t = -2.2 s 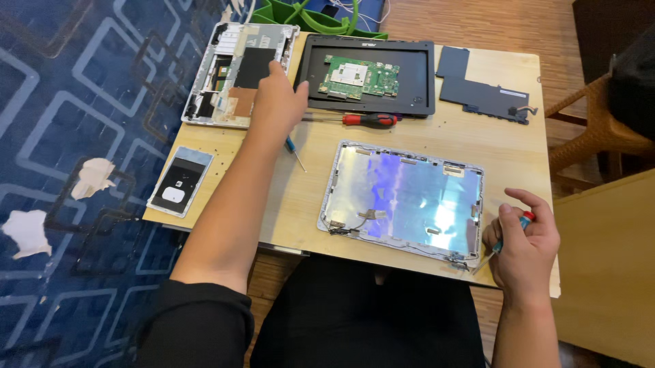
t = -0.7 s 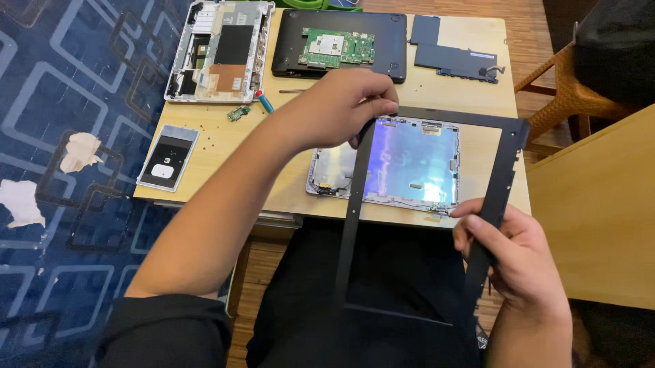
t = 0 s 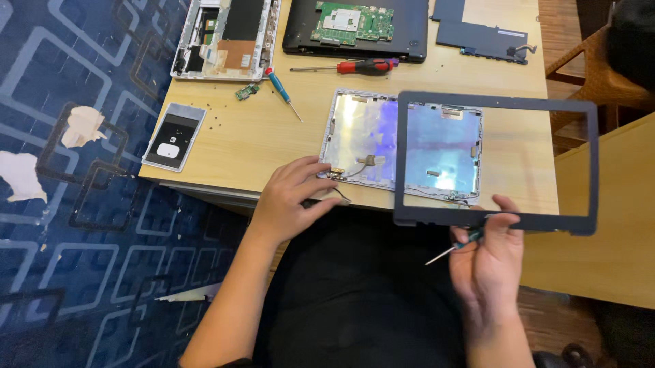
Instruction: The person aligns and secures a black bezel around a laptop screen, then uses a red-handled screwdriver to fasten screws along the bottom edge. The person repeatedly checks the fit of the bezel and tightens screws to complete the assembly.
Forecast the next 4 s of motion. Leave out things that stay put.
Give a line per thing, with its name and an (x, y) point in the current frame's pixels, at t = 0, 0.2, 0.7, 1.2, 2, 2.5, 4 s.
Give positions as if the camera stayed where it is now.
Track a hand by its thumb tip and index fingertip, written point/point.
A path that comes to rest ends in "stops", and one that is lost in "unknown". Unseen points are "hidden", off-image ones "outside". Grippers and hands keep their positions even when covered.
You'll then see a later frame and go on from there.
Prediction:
black ASUS screen bezel: (495, 162) (452, 155) (401, 152) (396, 154) (397, 150) (426, 117) (416, 123)
small teal screwdriver with red cap: (466, 241) (420, 242) (394, 242) (494, 227) (505, 208) (511, 197) (437, 212)
left hand: (339, 200)/(336, 185) (337, 210)/(336, 186) (341, 213)/(328, 170) (339, 198)/(325, 161) (342, 195)/(321, 153) (340, 168)/(340, 128) (338, 170)/(332, 172)
right hand: (510, 212)/(497, 200) (454, 204)/(440, 198) (395, 201)/(375, 219) (454, 222)/(483, 191) (456, 221)/(466, 204) (473, 183)/(488, 169) (355, 182)/(359, 165)

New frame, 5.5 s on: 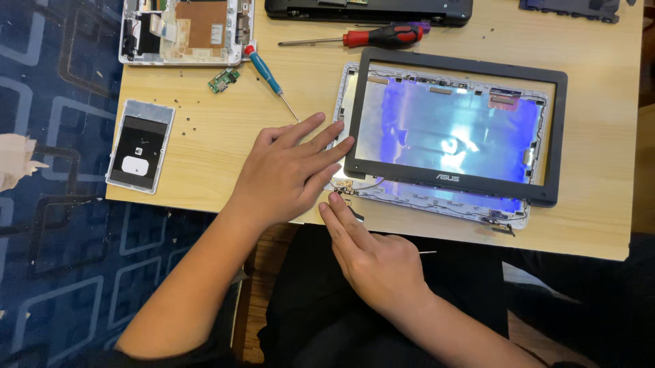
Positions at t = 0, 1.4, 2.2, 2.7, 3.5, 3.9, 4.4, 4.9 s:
black ASUS screen bezel: (456, 127) (421, 155) (414, 165) (410, 164) (413, 159) (416, 152) (410, 162) (411, 159)
small teal screwdriver with red cap: (426, 252) hidden hidden (502, 209) (506, 213) (450, 206) (447, 210) (498, 199)
left hand: (334, 165)/(354, 142) (277, 176)/(279, 102) (333, 234)/(327, 209) (331, 226)/(328, 210) (335, 240)/(333, 207) (339, 244)/(336, 203) (334, 248)/(317, 184) (335, 240)/(331, 207)
right hand: (338, 230)/(324, 207) (418, 217)/(403, 217) (415, 232)/(400, 221) (402, 221)/(404, 220) (411, 219)/(406, 206) (407, 212)/(405, 208) (414, 216)/(399, 216) (405, 219)/(402, 213)

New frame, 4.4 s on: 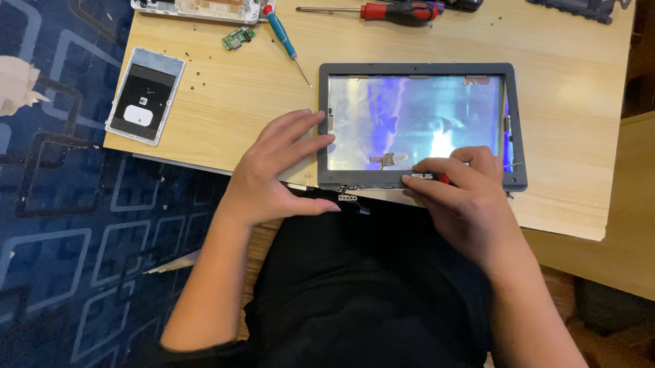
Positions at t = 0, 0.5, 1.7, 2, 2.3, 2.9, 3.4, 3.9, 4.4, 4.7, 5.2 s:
black ASUS screen bezel: (421, 127) (420, 127) (431, 96) (459, 151) (462, 170) (435, 157) (421, 147) (421, 142) (587, 78) (634, 149) (610, 141)
laptop lid with shiny foil lining: (418, 130) (418, 130) (418, 130) (418, 130) (418, 130) (418, 130) (418, 130) (418, 130) (426, 118) stops
small teal screwdriver with red cap: (450, 177) (498, 171) hidden hidden (535, 255) (555, 235) (549, 220) (542, 204) (611, 247) (616, 270) (596, 273)
left hand: (339, 207)/(330, 139) (339, 201)/(339, 167) (334, 180)/(300, 115) (324, 202)/(317, 179) (335, 210)/(331, 192) (331, 204)/(322, 183) (328, 200)/(318, 180) (336, 196)/(321, 166) (336, 184)/(337, 154) (340, 167)/(340, 159) (337, 158)/(337, 160)
right hand: (417, 183)/(404, 180) (407, 188)/(405, 182) (407, 165)/(401, 155) (412, 215)/(410, 201) (484, 234)/(494, 232) (520, 211)/(532, 191) (525, 185)/(516, 162) (513, 183)/(531, 167) (630, 212)/(643, 210) (654, 231)/outside (621, 237)/(630, 246)

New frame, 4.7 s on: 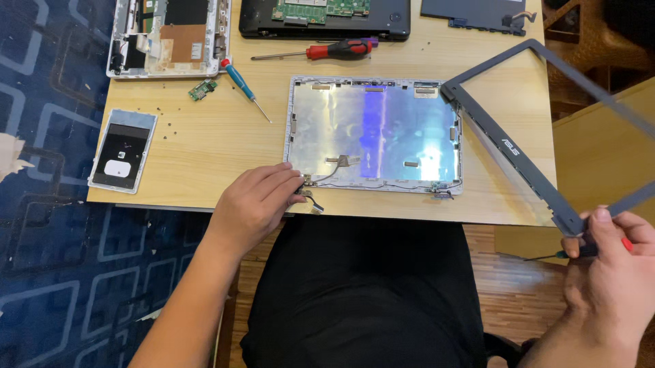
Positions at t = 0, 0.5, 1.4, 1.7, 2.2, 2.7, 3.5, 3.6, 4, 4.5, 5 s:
black ASUS screen bezel: (568, 138) (546, 134) (544, 116) (455, 135) (378, 132) (366, 121) (375, 119) (376, 124) (373, 127) (372, 125) (377, 129)
laptop lid with shiny foil lining: (375, 134) (372, 135) (371, 125) (368, 115) (366, 109) stops
small teal screwdriver with red cap: (578, 251) (561, 257) (549, 252) (535, 225) (495, 168) (486, 156) (490, 166) (493, 167) (494, 167) (491, 162) (496, 164)
left hand: (302, 189)/(300, 181) (299, 181)/(298, 183) (295, 177)/(294, 173) (298, 170)/(298, 161) (312, 216)/(288, 138) (305, 188)/(292, 157) (306, 194)/(294, 148) (307, 200)/(297, 155) (305, 204)/(294, 159) (308, 186)/(298, 150) (305, 201)/(291, 157)
right hand: (601, 210)/(607, 219) (575, 220)/(586, 227) (592, 221)/(592, 213) (537, 201)/(530, 188) (465, 163)/(467, 160) (450, 148)/(457, 147) (460, 152)/(468, 148) (461, 157)/(469, 155) (469, 156)/(472, 152) (463, 145)/(460, 146) (474, 158)/(477, 144)

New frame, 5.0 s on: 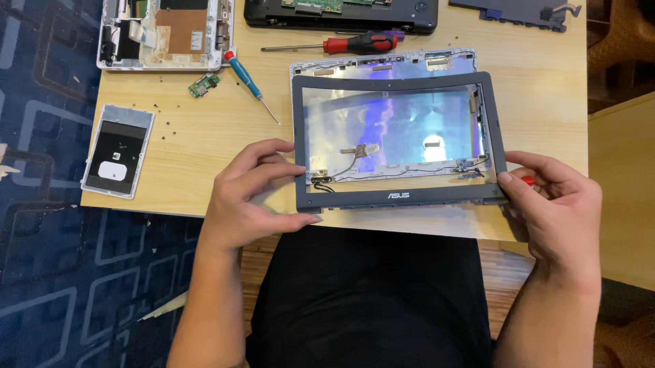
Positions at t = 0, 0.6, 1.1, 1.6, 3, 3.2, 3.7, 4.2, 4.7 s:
black ASUS screen bezel: (397, 140) (392, 105) (387, 118) (383, 119) (392, 119) (394, 119) (403, 119) (406, 131) (410, 129)
laptop lid with shiny foil lining: (390, 116) (390, 116) (388, 122) (383, 122) (395, 122) (399, 121) (409, 122) (416, 131) (423, 125)
small teal screwdriver with red cap: (527, 182) (522, 153) (520, 159) (513, 162) (526, 173) (528, 179) (527, 184) (514, 184) (513, 180)
left hand: (317, 218)/(302, 171) (306, 175)/(306, 163) (316, 201)/(309, 176) (313, 193)/(311, 177) (425, 180)/(425, 161) (426, 181)/(429, 163) (432, 188)/(438, 170) (449, 210)/(454, 210) (464, 209)/(451, 203)
right hand: (502, 174)/(506, 157) (494, 138)/(494, 135) (486, 147)/(488, 139) (487, 143)/(488, 140) (483, 178)/(476, 157) (481, 186)/(483, 157) (484, 195)/(482, 171) (470, 214)/(467, 193) (472, 197)/(471, 191)

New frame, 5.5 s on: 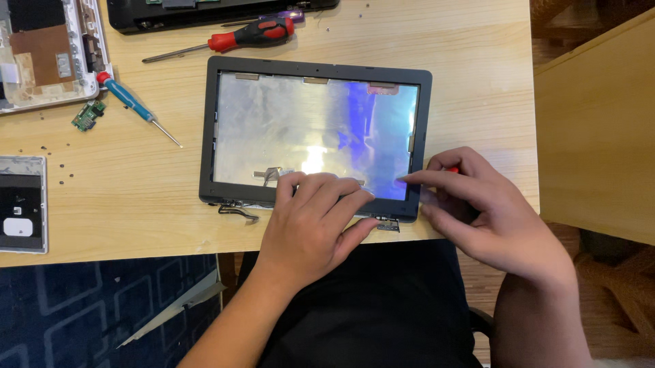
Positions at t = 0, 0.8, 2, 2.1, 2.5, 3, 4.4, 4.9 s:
black ASUS screen bezel: (315, 137) (312, 137) (310, 138) (309, 138) (305, 146) (311, 139) (307, 143) (303, 145)
laptop lid with shiny foil lining: (315, 138) (312, 139) (310, 139) (309, 139) (305, 147) (311, 140) (307, 145) (303, 146)
small teal screwdriver with red cap: (451, 171) hidden hidden hidden hidden hidden (504, 239) hidden
left hand: (375, 217)/(367, 197) (376, 227)/(378, 208) (340, 214)/(333, 207) (338, 213)/(331, 208) (335, 221)/(326, 218) (319, 215)/(326, 222) (353, 239)/(353, 214) (364, 253)/(337, 222)
right hand: (426, 208)/(402, 181) (410, 216)/(399, 182) (361, 210)/(343, 195) (359, 211)/(340, 194) (350, 209)/(349, 212) (353, 216)/(353, 216) (403, 211)/(415, 172) (396, 222)/(402, 195)

